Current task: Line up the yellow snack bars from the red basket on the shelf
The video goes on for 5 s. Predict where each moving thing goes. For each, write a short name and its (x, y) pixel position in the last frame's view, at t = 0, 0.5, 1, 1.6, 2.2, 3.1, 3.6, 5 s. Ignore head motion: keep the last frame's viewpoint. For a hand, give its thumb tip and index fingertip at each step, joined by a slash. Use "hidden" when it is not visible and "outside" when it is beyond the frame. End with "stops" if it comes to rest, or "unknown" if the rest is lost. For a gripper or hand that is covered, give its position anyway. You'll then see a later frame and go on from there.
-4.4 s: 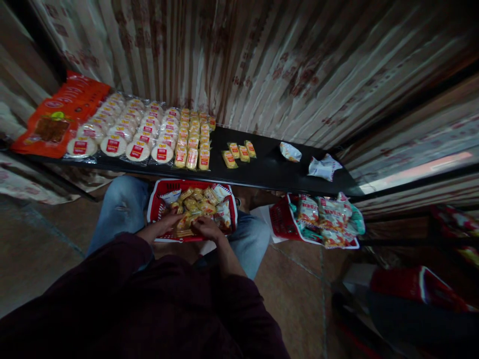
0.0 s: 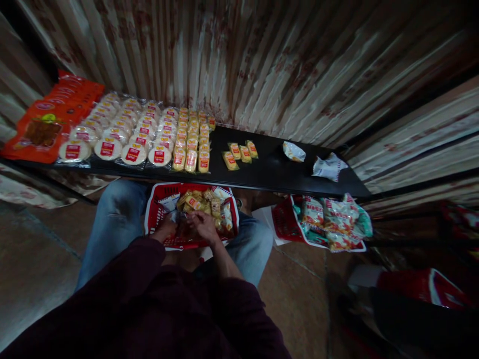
yellow snack bar with red label: hidden (183, 211) (192, 212) (188, 223) (186, 224) (188, 219) (187, 220) (180, 222)
right hand: (191, 217)/(189, 216) (193, 214)/(192, 211) (199, 215)/(197, 218) (195, 226)/(195, 217) (193, 226)/(195, 220) stops

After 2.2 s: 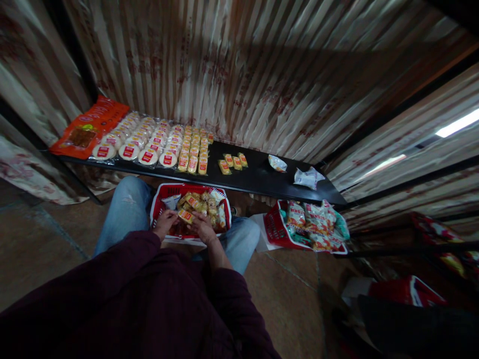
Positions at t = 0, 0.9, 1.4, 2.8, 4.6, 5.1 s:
yellow snack bar with red label: (186, 216) (188, 212) (187, 213) (181, 214) (200, 206) (216, 186)
left hand: (181, 214)/(176, 214) (184, 220)/(185, 209) (184, 221)/(184, 210) (180, 216)/(182, 212) (195, 213)/(197, 208) (209, 197)/(215, 191)
right hand: (191, 218)/(193, 214) (191, 218)/(193, 215) (192, 217)/(193, 215) (189, 216)/(188, 212) (199, 212)/(199, 204) (216, 193)/(218, 187)

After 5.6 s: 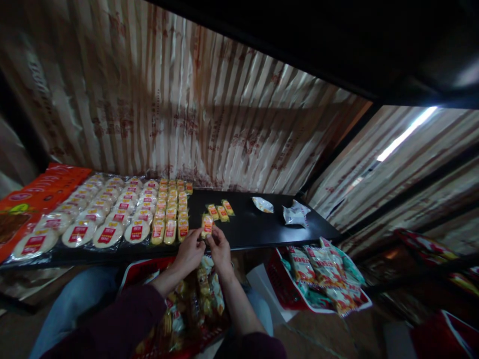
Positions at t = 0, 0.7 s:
yellow snack bar with red label: (207, 226) (201, 195)
left hand: (200, 242)/(205, 229) (204, 203)/(206, 199)

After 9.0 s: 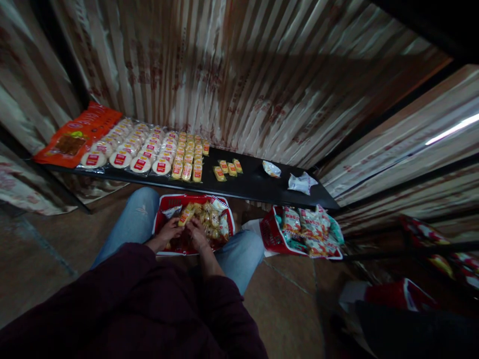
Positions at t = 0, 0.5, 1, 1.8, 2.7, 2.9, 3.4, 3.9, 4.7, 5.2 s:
yellow snack bar with red label: (185, 217) (182, 216) (179, 219) (182, 217) (191, 217) (192, 215) (203, 208) (213, 195) (221, 153) (215, 148)
left hand: (186, 227)/(182, 221) (183, 225)/(183, 223) (178, 226)/(181, 221) (181, 223)/(179, 219) (186, 221)/(187, 217) (187, 219)/(190, 216) (197, 214)/(200, 209) (207, 206)/(211, 199) (215, 161)/(218, 158) (216, 154)/(216, 156)
right hand: (187, 223)/(188, 221) (187, 223)/(187, 221) (188, 222)/(187, 220) (183, 224)/(185, 219) (193, 218)/(192, 216) (193, 217)/(193, 214) (205, 211)/(204, 209) (213, 204)/(214, 200) (221, 163)/(223, 159) (217, 159)/(219, 152)

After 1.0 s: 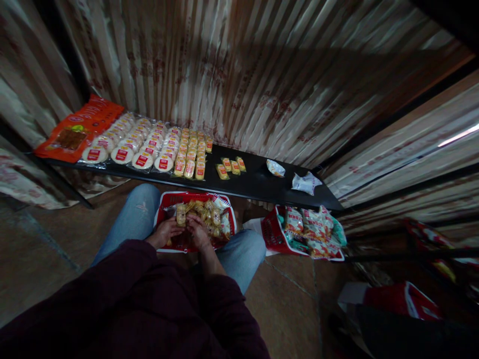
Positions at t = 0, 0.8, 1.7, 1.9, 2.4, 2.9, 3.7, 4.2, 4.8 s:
yellow snack bar with red label: (181, 216) (184, 214) (193, 216) (194, 214) (206, 207) (216, 195) (226, 152) (218, 146) (214, 145)
left hand: (180, 224)/(182, 218) (183, 221)/(181, 216) (188, 219)/(189, 215) (190, 217)/(192, 213) (199, 212)/(203, 207) (209, 204)/(214, 197) (219, 159)/(222, 156) (220, 151)/(220, 153) (218, 148)/(218, 154)
right hand: (190, 220)/(189, 218) (185, 222)/(187, 217) (195, 216)/(194, 213) (195, 215)/(195, 212) (207, 210)/(206, 207) (215, 203)/(217, 199) (224, 160)/(227, 156) (220, 156)/(222, 149) (217, 155)/(216, 148)

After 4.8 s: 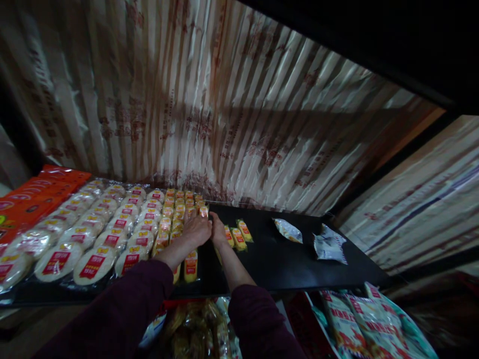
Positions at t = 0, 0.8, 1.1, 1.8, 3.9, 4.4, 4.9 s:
left hand: (209, 221)/(210, 226) (208, 221)/(207, 228) (208, 223)/(208, 226) (194, 311)/(205, 304) unknown
right hand: (208, 224)/(207, 213) (207, 222)/(203, 213) (210, 224)/(207, 213) (198, 306)/(192, 286) outside/(192, 344) outside/(197, 357) unknown

